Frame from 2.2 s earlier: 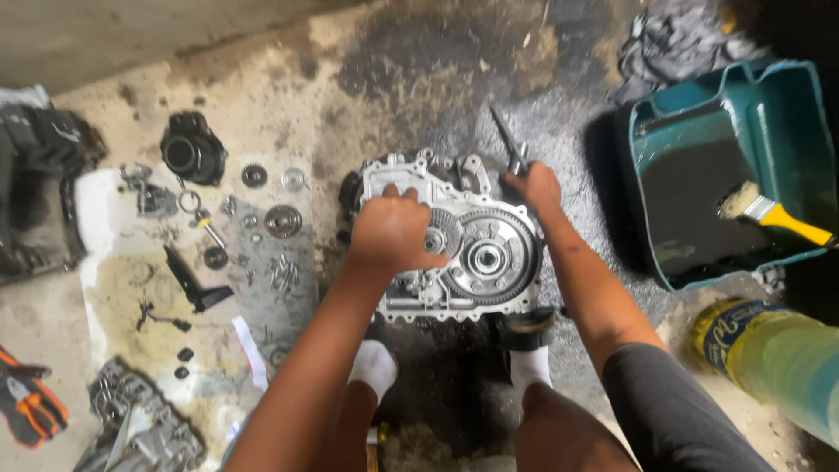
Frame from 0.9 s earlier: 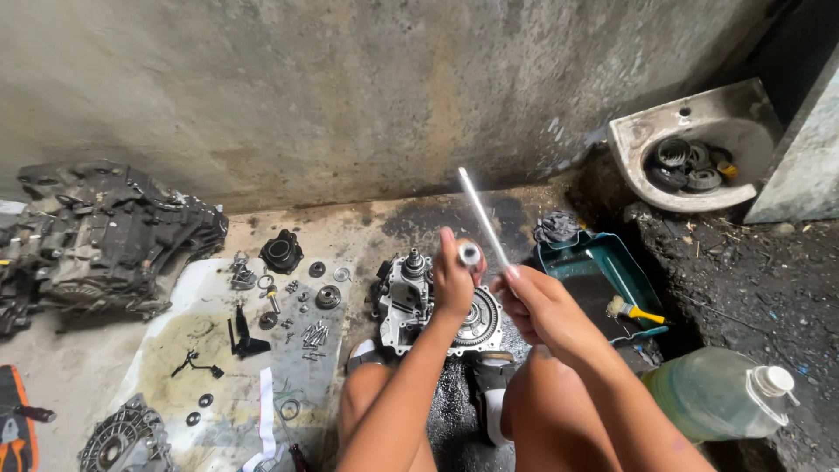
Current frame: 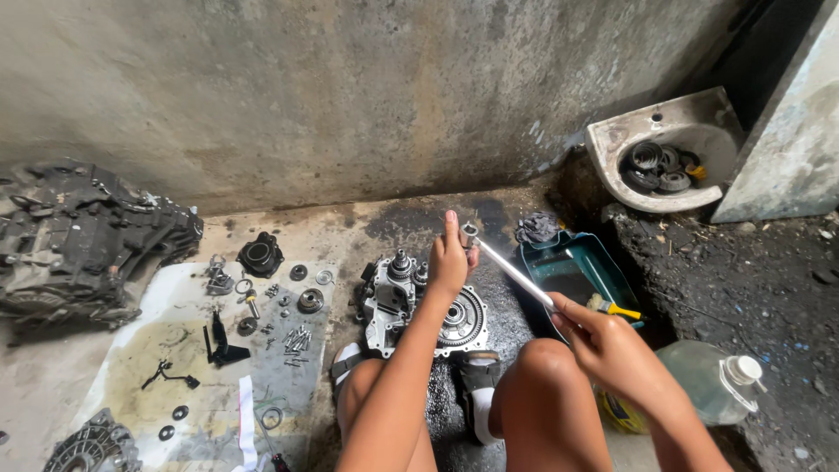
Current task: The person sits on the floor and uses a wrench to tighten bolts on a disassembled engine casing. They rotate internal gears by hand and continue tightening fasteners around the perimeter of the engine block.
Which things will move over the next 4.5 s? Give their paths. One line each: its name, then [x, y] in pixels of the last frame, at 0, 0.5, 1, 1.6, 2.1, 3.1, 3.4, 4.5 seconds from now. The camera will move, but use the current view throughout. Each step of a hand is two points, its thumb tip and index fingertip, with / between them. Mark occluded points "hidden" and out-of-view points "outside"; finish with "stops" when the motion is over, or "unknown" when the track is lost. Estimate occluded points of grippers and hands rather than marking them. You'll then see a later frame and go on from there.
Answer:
long steel wrench handle bar: [527, 283] [513, 261] [507, 236] [563, 326] [527, 349] [507, 309] [519, 330] [516, 345]
steel socket with extension: [469, 236] [518, 264] [516, 279] [514, 295] [502, 333] [483, 343] stops
left hand: [448, 214]/[467, 258] [501, 237]/[505, 279] [512, 258]/[526, 275] [484, 258]/[471, 280] [444, 265]/[430, 268] [447, 266]/[429, 288] stops
right hand: [559, 326]/[553, 297] [539, 300]/[525, 299] [560, 269]/[554, 243] [536, 315]/[540, 324] [519, 345]/[522, 353] [489, 337]/[487, 339] [493, 340]/[510, 344] [508, 342]/[531, 364]

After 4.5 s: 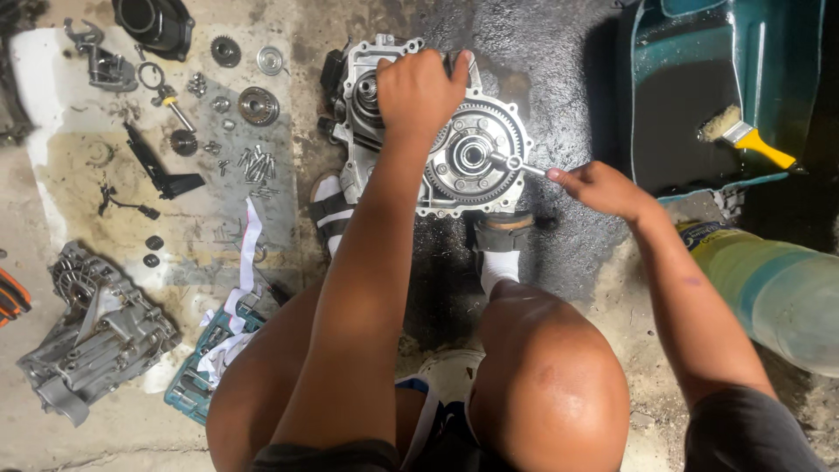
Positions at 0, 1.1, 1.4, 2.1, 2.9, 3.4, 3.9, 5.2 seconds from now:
long steel wrench handle bar: [561, 177] [513, 215] [540, 212] [567, 133] [526, 217] [566, 188] [568, 131] [518, 116]
steel socket with extension: [511, 163] [500, 169] [499, 189] [512, 171] [508, 171] [512, 175] [502, 164] [491, 165]
right hand: [550, 176]/[575, 201] [513, 209]/[509, 243] [539, 207]/[553, 238] [538, 160]/[564, 143] [523, 202]/[526, 239] [549, 180]/[574, 210] [529, 151]/[562, 147] [496, 106]/[516, 97]

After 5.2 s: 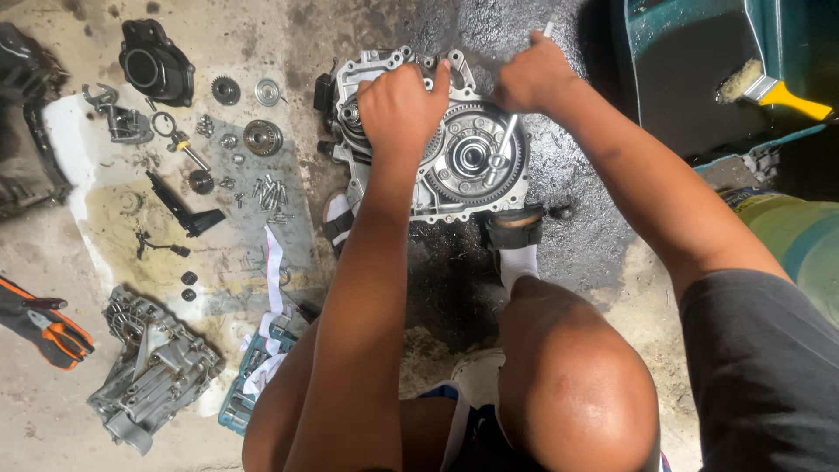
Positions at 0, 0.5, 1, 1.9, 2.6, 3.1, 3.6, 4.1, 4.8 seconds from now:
long steel wrench handle bar: [516, 108] [558, 109] [564, 131] [566, 173] [543, 144] [518, 238] [567, 175] [513, 124] [576, 227]
steel socket with extension: [496, 161] [516, 157] [513, 165] [503, 182] [496, 188] [487, 197] [502, 196] [502, 189] [528, 196]
right hand: [493, 101]/[512, 88] [532, 92]/[557, 104] [553, 100]/[572, 117] [558, 160]/[577, 175] [525, 146]/[562, 144] [527, 217]/[533, 251] [549, 167]/[577, 177] [501, 139]/[521, 117] [579, 214]/[578, 250]

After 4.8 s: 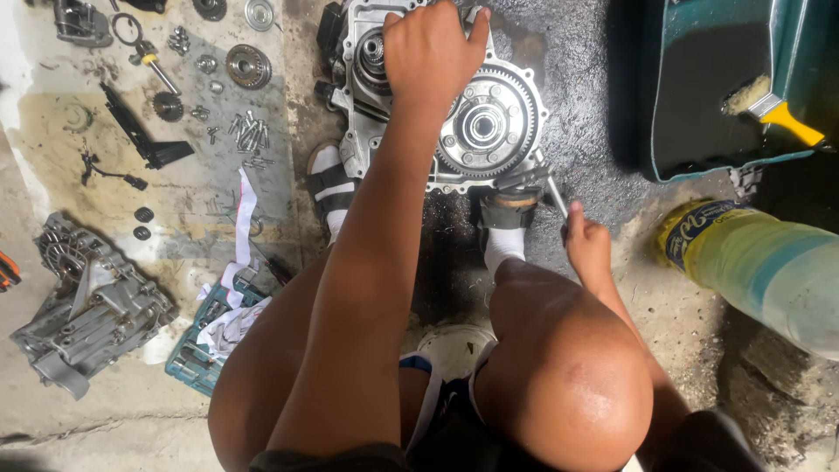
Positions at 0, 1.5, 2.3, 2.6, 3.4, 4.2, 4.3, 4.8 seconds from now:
steel socket with extension: [524, 178] hidden hidden hidden hidden hidden [531, 132] hidden
left hand: [484, 13]/[447, 42] [468, 59]/[450, 56] [424, 114]/[392, 83] [446, 130]/[391, 95] [432, 156]/[374, 106] [446, 208]/[380, 134] [458, 218]/[414, 150] [480, 196]/[431, 143]
right hand: [571, 203]/[563, 239] [523, 155]/[522, 122] [536, 165]/[536, 122] [544, 167]/[544, 119] [560, 154]/[535, 108] [519, 118]/[542, 119] [516, 122]/[532, 117] [488, 141]/[498, 124]

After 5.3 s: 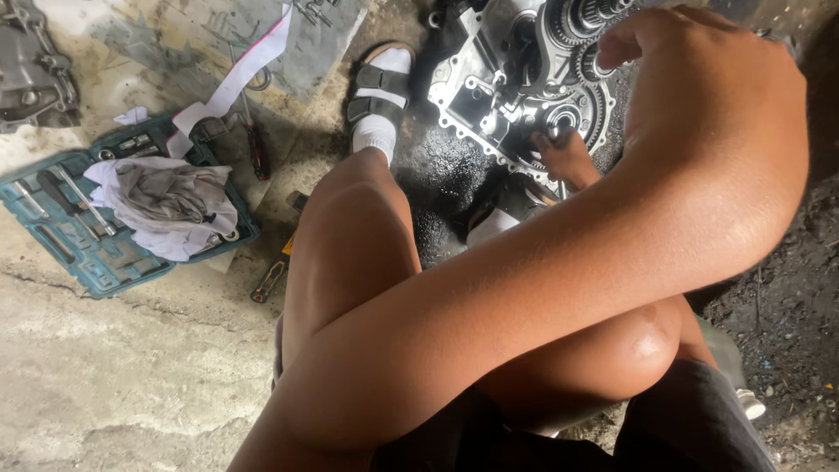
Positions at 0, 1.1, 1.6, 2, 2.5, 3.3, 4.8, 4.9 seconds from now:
long steel wrench handle bar: [561, 181] hidden [609, 116] [614, 122] [608, 100] [543, 174] [563, 144] [578, 154]
left hand: [691, 176]/[677, 108] [728, 159]/[696, 64] [718, 150]/[699, 75] [687, 107]/[686, 43] [729, 155]/[687, 70] [687, 157]/[660, 90] [519, 132]/[529, 104] [545, 132]/[568, 111]
right hand: [532, 126]/[540, 149] [545, 154]/[538, 141] [532, 136]/[544, 146] [535, 139]/[556, 131] [538, 124]/[547, 114] [518, 111]/[519, 123] [525, 139]/[523, 127] [517, 142]/[519, 134]

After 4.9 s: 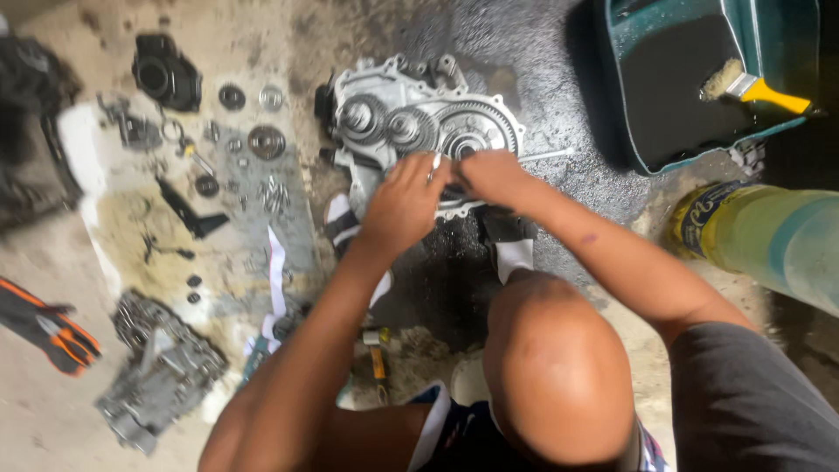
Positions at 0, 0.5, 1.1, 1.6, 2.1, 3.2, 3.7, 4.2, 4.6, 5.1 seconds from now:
long steel wrench handle bar: [503, 161] [509, 186] [484, 228] [444, 250] hidden [504, 228] [477, 207] [423, 143] [409, 139] [483, 195]
steel socket with extension: hidden hidden hidden hidden hidden [447, 205] [435, 201] [429, 200] [422, 203] [424, 213]
left hand: [437, 186]/[440, 158] [479, 154]/[463, 170] [487, 168]/[463, 179] [487, 183]/[452, 197] [483, 192]/[454, 197] [475, 234]/[468, 212] [442, 229]/[433, 209] [433, 220]/[413, 202] [427, 218]/[408, 206] [417, 236]/[410, 239]
right hand: [459, 187]/[458, 178] [480, 195]/[503, 196] [497, 242]/[497, 246] [438, 282]/[441, 283] [369, 271]/[376, 279] [519, 243]/[524, 243] [487, 180]/[496, 177] [443, 136]/[451, 152] [437, 135]/[433, 146] [487, 194]/[500, 188]

